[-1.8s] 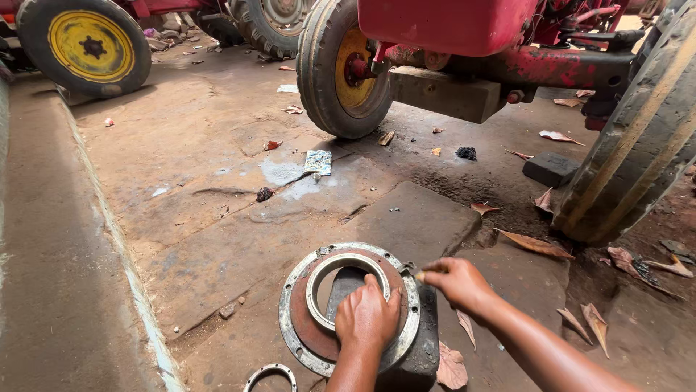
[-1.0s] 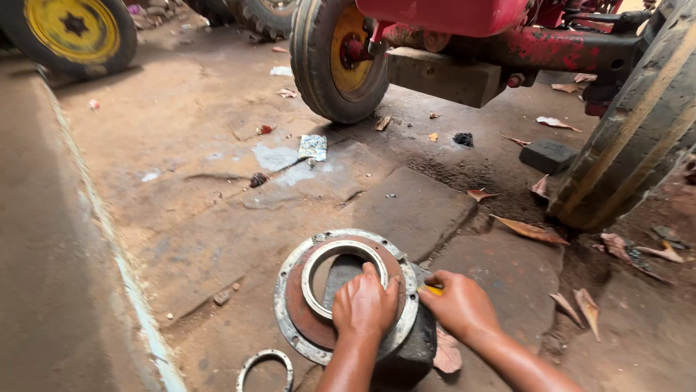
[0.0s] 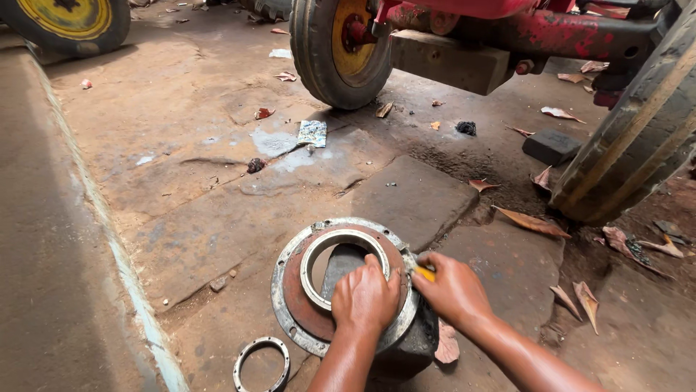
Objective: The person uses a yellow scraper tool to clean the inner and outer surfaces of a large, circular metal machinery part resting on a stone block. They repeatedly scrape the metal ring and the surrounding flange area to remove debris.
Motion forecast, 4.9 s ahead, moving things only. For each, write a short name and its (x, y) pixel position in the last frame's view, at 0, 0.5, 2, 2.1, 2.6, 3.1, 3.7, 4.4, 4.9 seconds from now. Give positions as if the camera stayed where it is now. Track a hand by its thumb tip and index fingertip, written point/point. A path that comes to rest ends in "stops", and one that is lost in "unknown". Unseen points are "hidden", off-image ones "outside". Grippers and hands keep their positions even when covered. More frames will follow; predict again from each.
yellow scraper tool: (424, 273) (431, 294) (425, 276) (417, 262) (424, 296) (417, 260) (420, 264) (420, 277) (417, 281)
right hand: (417, 275)/(425, 264) (424, 301)/(429, 284) (415, 281)/(421, 268) (415, 274)/(420, 262) (414, 283)/(420, 277) (413, 271)/(419, 267) (419, 276)/(421, 265) (419, 280)/(415, 262) (424, 288)/(416, 269)

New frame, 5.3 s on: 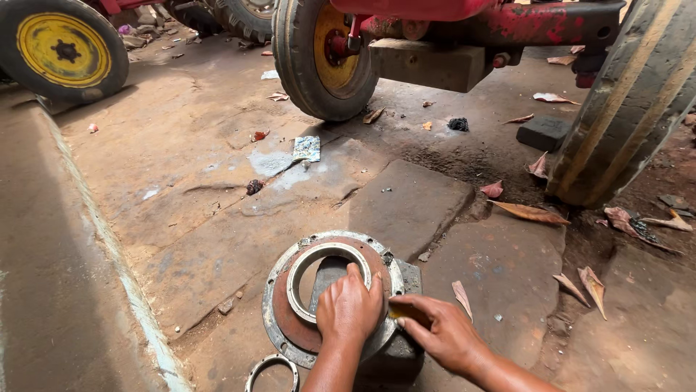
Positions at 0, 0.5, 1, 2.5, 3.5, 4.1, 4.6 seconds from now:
yellow scraper tool: (396, 315) (402, 295) (403, 253) (396, 305) (401, 288) (399, 287) (399, 293)
left hand: (375, 275)/(353, 280) (372, 264)/(357, 278) (370, 264)/(357, 278) (365, 261)/(353, 273) (361, 257)/(355, 272) stops
right hand: (405, 319)/(396, 298) (398, 297)/(392, 275) (409, 260)/(402, 249) (389, 292)/(388, 282) (388, 284)/(394, 290) (386, 295)/(389, 299) (387, 297)/(395, 294)

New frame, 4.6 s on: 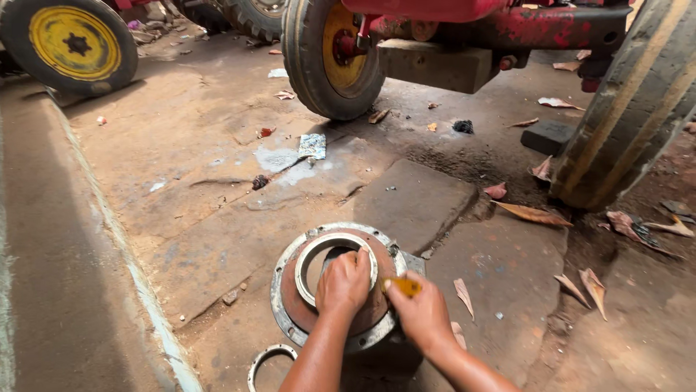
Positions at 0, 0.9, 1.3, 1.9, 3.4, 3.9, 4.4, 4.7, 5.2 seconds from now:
yellow scraper tool: (405, 286) (409, 272) (405, 255) (405, 255) (403, 289) (412, 247) (407, 291) (407, 297) (414, 273)
left hand: (367, 249)/(363, 265) (365, 251)/(364, 266) (365, 244)/(365, 264) (363, 246)/(362, 263) (368, 252)/(363, 266) (372, 257)/(362, 274) (373, 259)/(361, 269) (374, 258)/(363, 271) (379, 260)/(361, 269)
right hand: (394, 290)/(401, 288) (387, 270)/(392, 272) (390, 256)/(393, 263) (389, 266)/(393, 274) (396, 303)/(401, 294) (408, 267)/(407, 263) (401, 284)/(403, 271) (404, 300)/(402, 291) (403, 289)/(408, 280)

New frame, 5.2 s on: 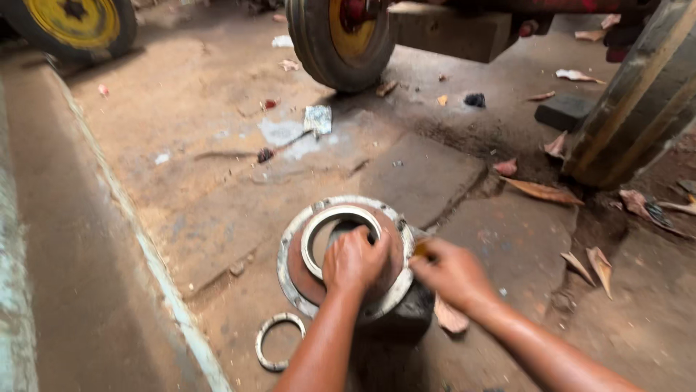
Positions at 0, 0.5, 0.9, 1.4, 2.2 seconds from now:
yellow scraper tool: (422, 252) (505, 268) (507, 265) (503, 280) (492, 283)
large circular metal flange housing: (346, 258) (354, 273) (369, 279) (364, 265) (368, 261)
left hand: (387, 237)/(369, 247) (401, 243)/(372, 247) (410, 252)/(378, 250) (409, 250)/(382, 264) (429, 311)/(400, 254)
right hand: (410, 267)/(416, 259) (496, 268)/(496, 279) (505, 260)/(496, 274) (497, 281)/(491, 288) (486, 288)/(480, 291)

